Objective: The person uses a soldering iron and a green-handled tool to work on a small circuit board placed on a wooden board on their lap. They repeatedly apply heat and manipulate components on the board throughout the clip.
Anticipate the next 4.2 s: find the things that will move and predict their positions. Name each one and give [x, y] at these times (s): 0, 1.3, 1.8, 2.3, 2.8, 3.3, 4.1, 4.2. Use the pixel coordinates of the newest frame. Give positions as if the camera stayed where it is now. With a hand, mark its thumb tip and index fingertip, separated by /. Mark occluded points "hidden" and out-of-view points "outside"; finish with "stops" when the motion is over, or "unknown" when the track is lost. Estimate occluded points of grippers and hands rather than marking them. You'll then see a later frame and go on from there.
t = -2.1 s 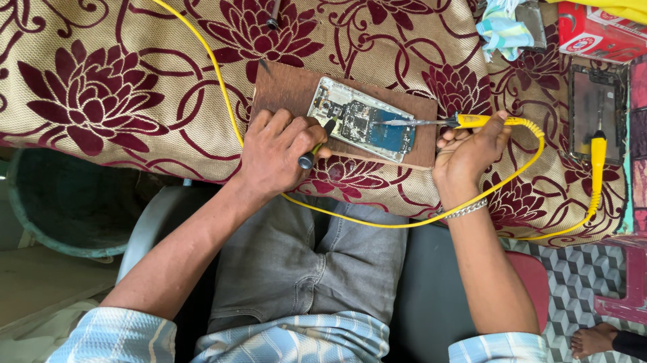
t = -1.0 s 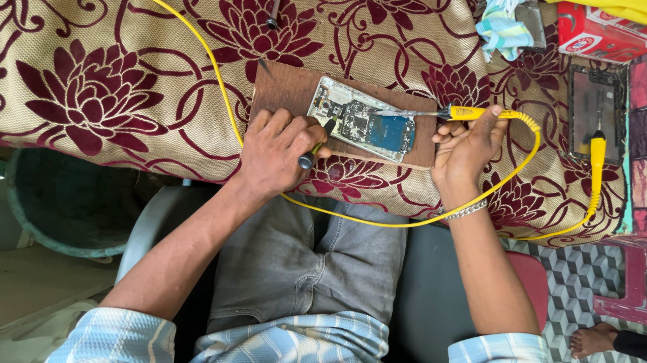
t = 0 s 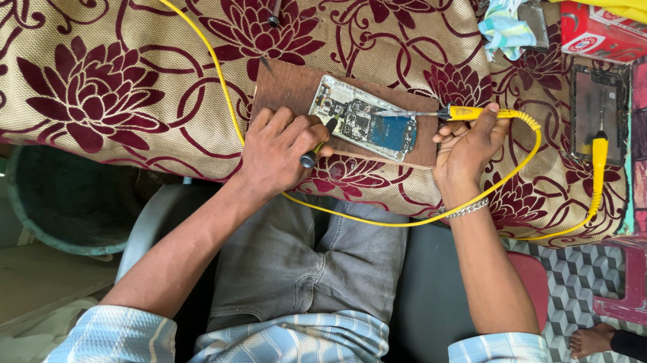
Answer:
yellow soldering iron: [459, 113] [461, 116] [469, 117] [475, 117] [468, 116] [460, 113] [477, 115] [476, 114]
right hand: [498, 106]/[487, 109] [499, 107]/[489, 109] [510, 112]/[495, 112] [521, 112]/[508, 112] [513, 110]/[502, 111] [497, 106]/[481, 110] [521, 108]/[496, 117] [519, 108]/[497, 115]

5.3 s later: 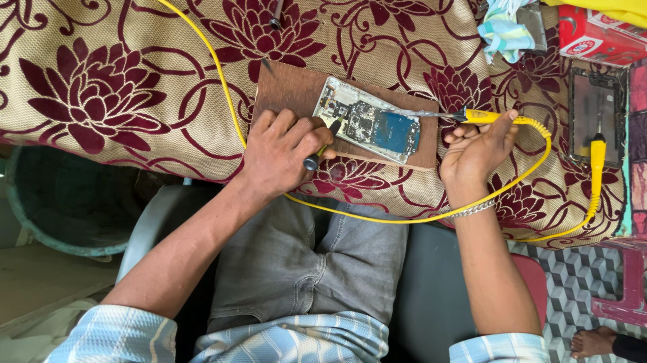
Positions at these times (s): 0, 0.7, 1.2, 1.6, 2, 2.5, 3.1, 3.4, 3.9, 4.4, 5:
yellow soldering iron: [475, 116] [476, 116] [477, 116] [474, 115] [472, 114] [472, 113] [492, 121] [494, 121] [494, 126] [484, 124] [483, 125]
right hand: [519, 113]/[497, 118] [519, 113]/[498, 116] [520, 113]/[497, 118] [517, 112]/[493, 117] [515, 112]/[493, 116] [514, 109]/[490, 115] [535, 113]/[511, 119] [539, 110]/[515, 118] [532, 114]/[517, 110] [521, 108]/[508, 115] [523, 108]/[507, 117]

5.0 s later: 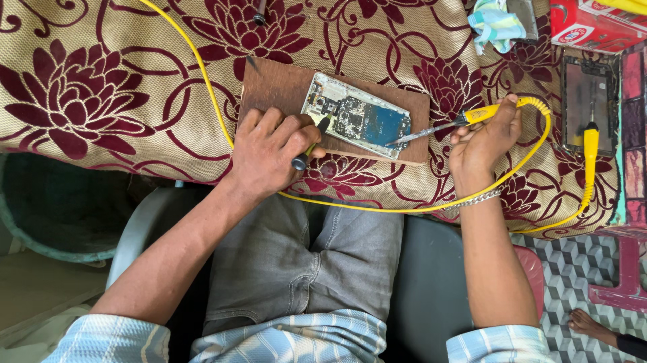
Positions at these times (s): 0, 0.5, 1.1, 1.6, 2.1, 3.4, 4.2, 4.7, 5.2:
yellow soldering iron: [476, 115] [477, 115] [482, 117] [492, 117] [494, 117] [512, 128] [505, 144] [515, 133] [518, 132]
left hand: [322, 141]/[311, 133] [321, 141]/[312, 133] [310, 142]/[315, 133] [310, 141]/[315, 133] [302, 142]/[316, 131] [305, 143]/[316, 133] [311, 142]/[315, 133] [306, 145]/[317, 132] [305, 145]/[316, 131]
right hand: [516, 97]/[500, 106] [517, 97]/[501, 107] [521, 98]/[510, 106] [536, 100]/[526, 104] [542, 98]/[526, 105] [577, 113]/[557, 114] [568, 132]/[574, 124] [588, 118]/[570, 121] [591, 119]/[570, 122]

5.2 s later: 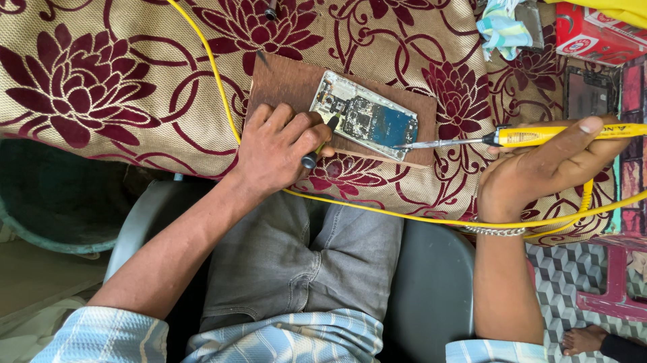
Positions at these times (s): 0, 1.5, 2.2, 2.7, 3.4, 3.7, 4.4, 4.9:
yellow soldering iron: [524, 136] [519, 142] [518, 144] [519, 147] [517, 150] [512, 161] [507, 171] [511, 170]
right hand: [597, 125]/[576, 128] [592, 133]/[576, 128] [590, 136]/[576, 128] [594, 138]/[578, 132] [592, 145]/[579, 140] [583, 156]/[593, 145] [568, 164]/[577, 162] [572, 164]/[585, 162]

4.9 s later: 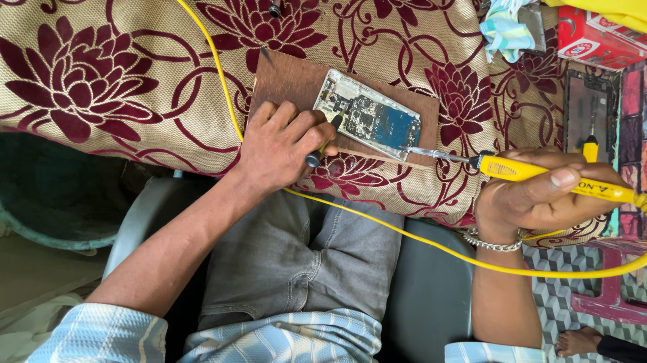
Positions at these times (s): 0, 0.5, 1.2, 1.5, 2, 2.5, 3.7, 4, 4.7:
yellow soldering iron: [511, 169] [508, 169] [514, 145] [505, 134] [494, 134] [493, 134] [498, 124] [502, 126] [513, 129]
right hand: [571, 164]/[583, 162] [571, 163]/[577, 162] [587, 139]/[577, 131] [572, 131]/[563, 114] [559, 130]/[539, 121] [556, 130]/[545, 115] [548, 113]/[527, 114] [558, 112]/[532, 119] [581, 116]/[556, 118]

